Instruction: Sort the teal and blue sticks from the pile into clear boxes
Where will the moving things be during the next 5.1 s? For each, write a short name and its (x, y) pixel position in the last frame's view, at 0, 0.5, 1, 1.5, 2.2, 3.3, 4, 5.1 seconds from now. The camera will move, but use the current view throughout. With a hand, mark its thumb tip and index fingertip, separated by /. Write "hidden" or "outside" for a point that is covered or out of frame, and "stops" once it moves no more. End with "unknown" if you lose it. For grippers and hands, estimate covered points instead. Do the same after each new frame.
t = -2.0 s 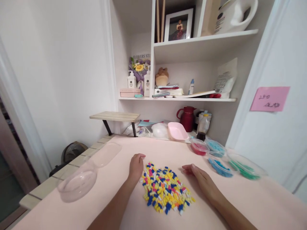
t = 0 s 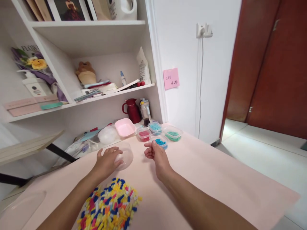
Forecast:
round clear plastic box: (120, 156) (119, 158) (119, 158) (120, 158) (128, 157) stops
pile of small multicolored sticks: (109, 207) (109, 207) (109, 207) (109, 207) (109, 207) (103, 213) (93, 218) (101, 214)
left hand: (120, 159)/(122, 156) (83, 166)/(87, 164) (57, 200)/(67, 196) (63, 199)/(73, 197) (72, 197)/(79, 197) (73, 199)/(85, 194) (74, 196)/(88, 193) (77, 195)/(88, 193)
right hand: (153, 139)/(145, 146) (137, 159)/(135, 165) (134, 172)/(128, 164) (131, 167)/(123, 151) (134, 164)/(131, 157) outside/(110, 199) (105, 186)/(102, 181) (131, 181)/(125, 184)

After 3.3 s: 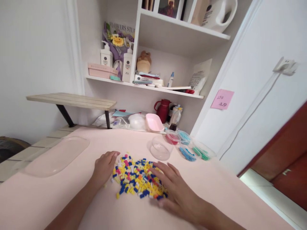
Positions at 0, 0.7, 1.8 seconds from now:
right hand: (157, 205)/(151, 172) (152, 159)/(145, 155) (160, 167)/(154, 167)

